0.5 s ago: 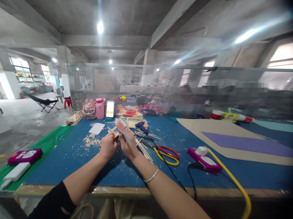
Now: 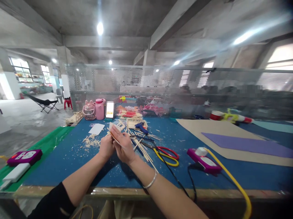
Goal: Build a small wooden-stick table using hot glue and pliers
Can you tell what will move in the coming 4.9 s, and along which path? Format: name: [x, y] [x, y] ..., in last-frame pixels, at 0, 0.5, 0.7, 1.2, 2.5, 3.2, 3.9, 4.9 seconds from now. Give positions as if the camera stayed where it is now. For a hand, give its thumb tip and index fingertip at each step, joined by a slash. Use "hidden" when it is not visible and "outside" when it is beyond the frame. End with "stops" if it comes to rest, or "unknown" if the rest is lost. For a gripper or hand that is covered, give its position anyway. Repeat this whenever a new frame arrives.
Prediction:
small wooden-stick table: [119, 127] [113, 131] [119, 128] [114, 129] [109, 130] [112, 130] [111, 131] [113, 129]
white and orange sandpaper sheet: [114, 134] [122, 132] [113, 131] [127, 127] [117, 125] [121, 129] [122, 128] [124, 127]
right hand: [116, 138]/[111, 127] [118, 136]/[113, 126] [115, 138]/[110, 128] [127, 130]/[122, 123] [117, 138]/[111, 128] [118, 130]/[117, 141] [119, 130]/[123, 142] [119, 130]/[123, 144]

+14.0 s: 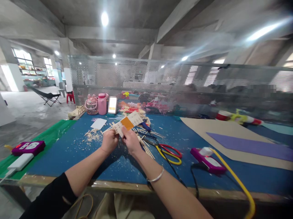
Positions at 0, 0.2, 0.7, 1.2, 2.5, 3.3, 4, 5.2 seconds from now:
small wooden-stick table: [112, 128] [113, 128] [111, 127] [115, 128] [120, 134] [117, 133] [113, 135] [119, 142]
white and orange sandpaper sheet: [127, 123] [128, 123] [125, 124] [131, 121] [139, 123] [138, 124] [158, 123] [155, 123]
left hand: [117, 132]/[119, 135] [118, 132]/[120, 132] [118, 132]/[119, 135] [119, 132]/[120, 131] [116, 125]/[121, 121] [110, 125]/[107, 119] [121, 121]/[116, 127] [133, 140]/[129, 132]
right hand: [122, 126]/[123, 139] [123, 125]/[124, 137] [122, 126]/[123, 137] [128, 123]/[127, 133] [132, 121]/[130, 123] [133, 122]/[130, 125] [153, 121]/[148, 126] [149, 120]/[146, 125]

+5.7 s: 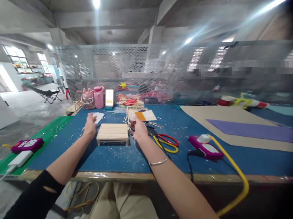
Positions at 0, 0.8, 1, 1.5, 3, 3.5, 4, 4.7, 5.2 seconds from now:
small wooden-stick table: [113, 133] [114, 126] [115, 125] [105, 127] [102, 133] [108, 130] [108, 128] [115, 121] [112, 121]
white and orange sandpaper sheet: [141, 116] [139, 112] [137, 110] [142, 110] [140, 113] [132, 117] [128, 116] [138, 112] [145, 110]
left hand: [89, 112]/[95, 112] [104, 120]/[104, 111] [112, 126]/[112, 119] [108, 111]/[108, 118] [122, 138]/[121, 130] [99, 142]/[110, 128] [104, 131]/[112, 124] [107, 130]/[108, 111] [108, 121]/[110, 119]
right hand: [135, 115]/[133, 119] [135, 110]/[132, 113] [131, 112]/[127, 114] [138, 108]/[132, 112] [134, 112]/[131, 118] [126, 118]/[125, 122] [123, 117]/[121, 121] [132, 111]/[130, 113] [132, 111]/[131, 119]

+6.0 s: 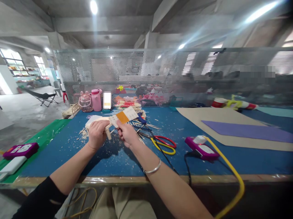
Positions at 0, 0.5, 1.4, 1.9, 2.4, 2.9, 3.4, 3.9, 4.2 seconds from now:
small wooden-stick table: [102, 123] [100, 124] [104, 126] [106, 125] [105, 127] [110, 125] stops
white and orange sandpaper sheet: [123, 117] [119, 120] [124, 119] [126, 119] [122, 119] [139, 114] [135, 114] [126, 112] [133, 115]
left hand: [106, 126]/[110, 124] [105, 126]/[110, 124] [106, 126]/[109, 124] [107, 127]/[110, 125] [107, 127]/[110, 125] [105, 124]/[105, 121] [108, 126]/[105, 123] [105, 123]/[101, 119] [104, 123]/[101, 123]

